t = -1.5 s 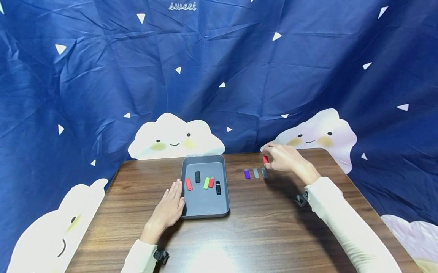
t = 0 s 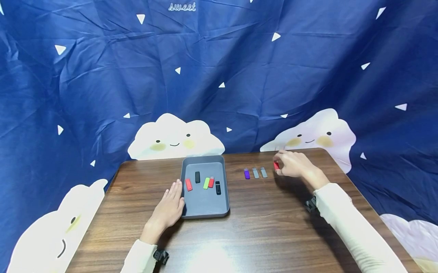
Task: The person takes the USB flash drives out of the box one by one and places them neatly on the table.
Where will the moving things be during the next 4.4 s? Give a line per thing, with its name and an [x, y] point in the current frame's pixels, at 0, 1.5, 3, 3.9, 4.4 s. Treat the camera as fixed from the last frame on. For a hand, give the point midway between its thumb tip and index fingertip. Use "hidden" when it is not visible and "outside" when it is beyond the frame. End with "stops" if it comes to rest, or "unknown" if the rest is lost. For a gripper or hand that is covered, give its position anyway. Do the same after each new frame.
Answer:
red USB flash drive: [276, 165] [275, 170] [272, 172] stops

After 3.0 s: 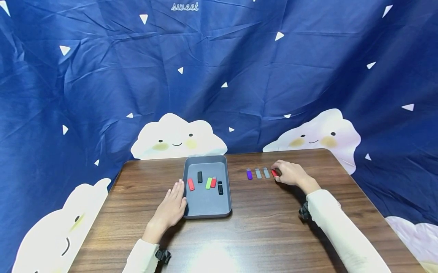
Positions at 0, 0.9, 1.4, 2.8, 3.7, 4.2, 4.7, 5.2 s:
right hand: [278, 173] [278, 172] [279, 171] [262, 166] [242, 163] [235, 163] [231, 164] [227, 165]

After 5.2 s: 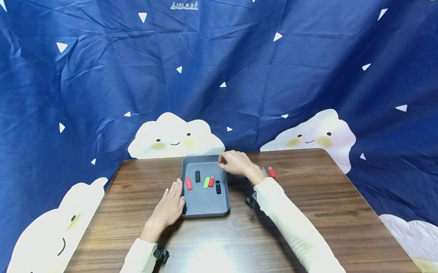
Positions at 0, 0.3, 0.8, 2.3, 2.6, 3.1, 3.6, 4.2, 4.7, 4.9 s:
right hand: [225, 164] [222, 166] [220, 169] [218, 180] stops

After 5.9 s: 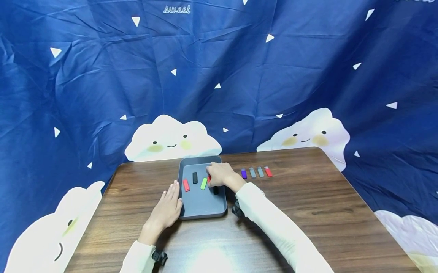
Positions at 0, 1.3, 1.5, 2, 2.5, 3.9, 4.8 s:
red USB flash drive: [209, 179] [217, 175] [218, 175] [223, 174] [229, 172] [248, 168] [262, 167]
right hand: [215, 181] [221, 176] [223, 175] [227, 173] [233, 171] [253, 168] [267, 167]

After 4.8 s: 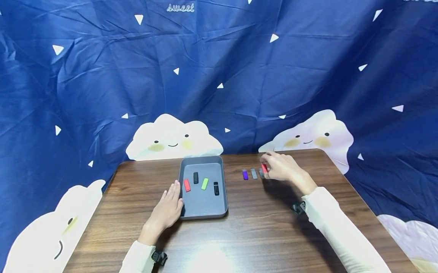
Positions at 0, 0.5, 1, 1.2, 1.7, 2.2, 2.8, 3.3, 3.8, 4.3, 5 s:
red USB flash drive: [264, 168] [272, 168] [277, 169] [279, 170] [281, 171] [280, 172] stops
right hand: [269, 168] [276, 168] [282, 170] [283, 170] [284, 170] [284, 171] [283, 171] stops

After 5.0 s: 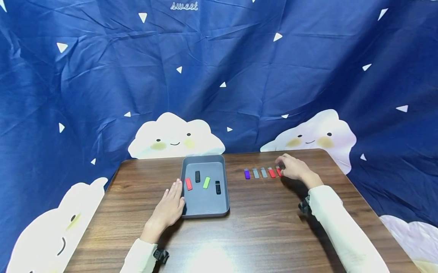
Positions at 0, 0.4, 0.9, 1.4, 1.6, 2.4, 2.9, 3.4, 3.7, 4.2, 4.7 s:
right hand: [284, 168] [276, 164] [263, 162] [250, 161] [245, 160] [227, 158] [219, 160] [211, 163] [209, 164] [205, 167] [203, 172]

